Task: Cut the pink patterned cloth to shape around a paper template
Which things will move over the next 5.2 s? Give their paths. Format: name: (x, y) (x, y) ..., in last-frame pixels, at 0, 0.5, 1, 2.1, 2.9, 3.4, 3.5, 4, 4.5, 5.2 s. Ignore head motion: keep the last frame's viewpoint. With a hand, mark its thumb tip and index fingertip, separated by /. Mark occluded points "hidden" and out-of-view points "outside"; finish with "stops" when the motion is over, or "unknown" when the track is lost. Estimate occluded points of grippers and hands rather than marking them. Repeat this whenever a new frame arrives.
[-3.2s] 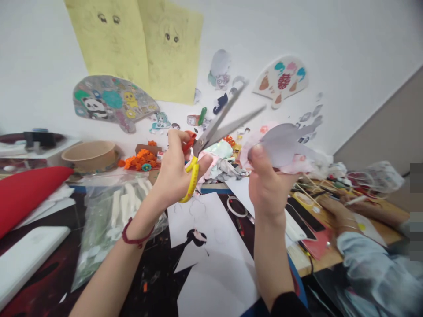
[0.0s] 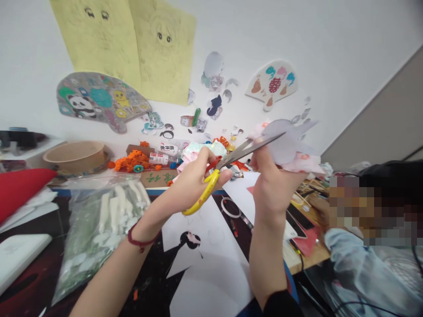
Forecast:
scissors with yellow and red handles: (223, 162) (226, 161) (229, 163) (232, 164) stops
pink patterned cloth with paper template: (287, 147) (278, 149) (280, 152) (285, 156) (290, 158) (294, 158) (294, 158) (296, 159) (298, 160) (300, 163)
left hand: (233, 173)/(214, 168) (236, 172)/(212, 162) (241, 174)/(213, 165) (240, 177)/(214, 170) (243, 177)/(213, 171) (238, 177)/(213, 171) (237, 178)/(213, 171) (234, 178)/(213, 171) (235, 179)/(214, 173) (236, 181)/(212, 170)
right hand: (258, 137)/(260, 141) (247, 146)/(256, 163) (252, 148)/(262, 146) (261, 146)/(260, 158) (262, 148)/(261, 163) (263, 146)/(259, 167) (263, 146)/(260, 166) (263, 145)/(263, 158) stops

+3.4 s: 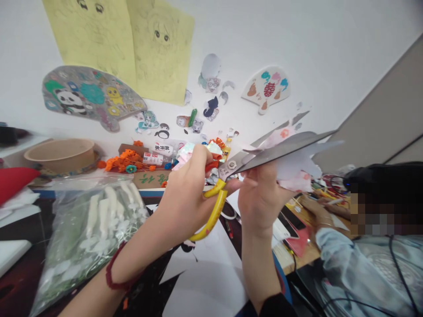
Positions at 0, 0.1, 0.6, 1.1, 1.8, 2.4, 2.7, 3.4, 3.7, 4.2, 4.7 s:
pink patterned cloth with paper template: (292, 159) (293, 159) (294, 161) (296, 161) (298, 164) (294, 165) (295, 165) (303, 166) stops
left hand: (236, 178)/(211, 171) (235, 179)/(211, 172) (232, 179)/(211, 171) (233, 180)/(212, 174) (234, 182)/(210, 171) (231, 181)/(210, 170) (234, 180)/(209, 172) (222, 183)/(207, 173) (222, 185)/(208, 170) (233, 186)/(212, 168) (229, 183)/(212, 169)
right hand: (262, 147)/(258, 168) (262, 147)/(259, 167) (262, 146)/(262, 159) (263, 147)/(261, 160) (263, 148)/(261, 160) (259, 152)/(265, 148) (256, 153)/(265, 148) (260, 154)/(267, 154) (261, 154)/(262, 160) (263, 156)/(268, 148) (266, 153)/(278, 144)

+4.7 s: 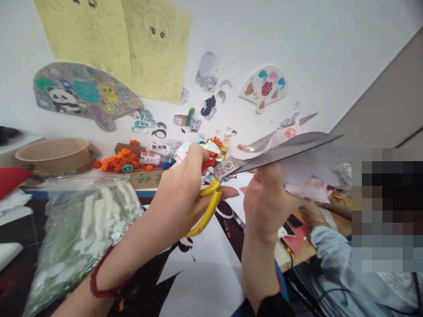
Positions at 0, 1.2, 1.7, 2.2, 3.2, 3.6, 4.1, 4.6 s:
pink patterned cloth with paper template: (301, 165) (309, 169) (315, 171) (317, 171) (313, 169) stops
left hand: (226, 183)/(208, 168) (219, 187)/(204, 173) (231, 189)/(202, 177) (231, 191)/(202, 178) (222, 189)/(201, 177) (221, 188)/(201, 176) (223, 191)/(201, 180) (221, 190)/(200, 180)
right hand: (262, 151)/(274, 142) (260, 157)/(271, 147) (259, 160)/(269, 155) (259, 163)/(278, 155) (259, 162)/(276, 156) (260, 164)/(277, 161) (260, 164)/(282, 153) (263, 165)/(283, 156)

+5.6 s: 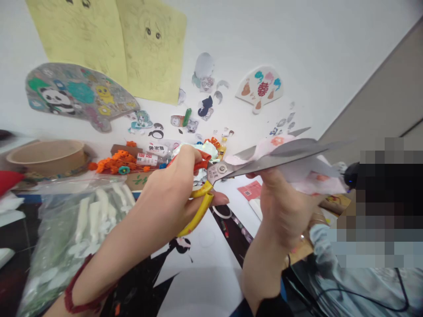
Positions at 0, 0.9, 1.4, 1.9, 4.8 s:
scissors with yellow and red handles: (221, 169) (218, 167) (182, 139) hidden (212, 163)
pink patterned cloth with paper template: (299, 166) (298, 161) (251, 167) (238, 167) (303, 162)
left hand: (215, 187)/(200, 169) (215, 191)/(195, 172) (204, 154)/(189, 159) unknown
right hand: (254, 162)/(270, 160) (264, 146)/(271, 164) (224, 168)/(232, 187) (213, 177)/(225, 184) (279, 143)/(280, 152)

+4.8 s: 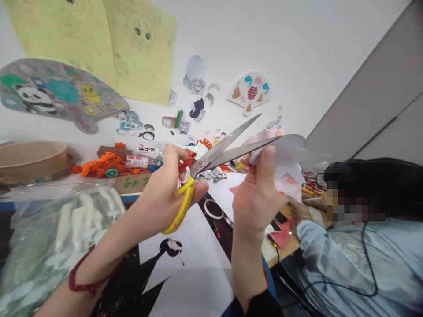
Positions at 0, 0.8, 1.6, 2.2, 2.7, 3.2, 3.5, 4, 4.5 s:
scissors with yellow and red handles: (202, 164) (155, 145) (141, 139) (147, 138) (155, 142) (145, 145) (157, 153) (182, 154) (195, 164)
pink patterned cloth with paper template: (284, 161) (219, 163) (215, 162) (215, 159) (207, 164) (220, 160) (218, 161) (189, 184) (193, 189)
left hand: (206, 183)/(189, 165) (197, 162)/(154, 156) (190, 154)/(147, 149) (190, 159)/(151, 152) (190, 161)/(152, 153) (196, 164)/(147, 157) (207, 182)/(151, 163) (175, 174)/(156, 156) (177, 178)/(171, 161)
right hand: (263, 144)/(264, 153) (196, 159)/(206, 149) (192, 160)/(197, 167) (201, 162)/(200, 175) (197, 171)/(196, 186) (205, 162)/(198, 176) (193, 160)/(198, 186) (207, 180)/(210, 141) (187, 174)/(189, 165)

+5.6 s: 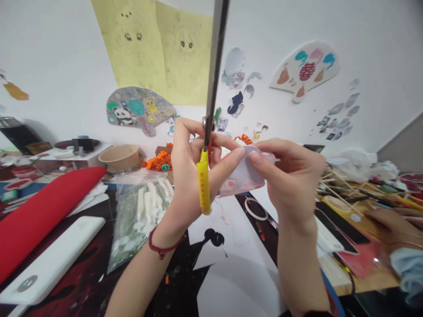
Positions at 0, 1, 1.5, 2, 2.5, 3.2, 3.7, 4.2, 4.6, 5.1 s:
scissors with yellow and red handles: (208, 130) (189, 124) (202, 135) (217, 138) (215, 136) (236, 160) (238, 162) (239, 165) stops
pink patterned cloth with paper template: (243, 172) (252, 184) (250, 181) (254, 185) (260, 185) (281, 187) (281, 190) (283, 192) (287, 192) (291, 193)
left hand: (262, 153)/(208, 143) (257, 146)/(206, 138) (270, 154)/(222, 154) (264, 164)/(223, 141) (266, 156)/(221, 144) (245, 183)/(218, 152) (243, 187)/(218, 156) (243, 187)/(219, 159) (244, 186)/(221, 161) (240, 184)/(220, 164)
right hand: (246, 153)/(250, 149) (255, 157)/(259, 157) (252, 160)/(256, 158) (252, 161)/(255, 161) (254, 159)/(260, 155) (287, 159)/(299, 157) (284, 162)/(301, 158) (289, 163)/(305, 160) (291, 164)/(308, 159) (295, 164)/(312, 163)

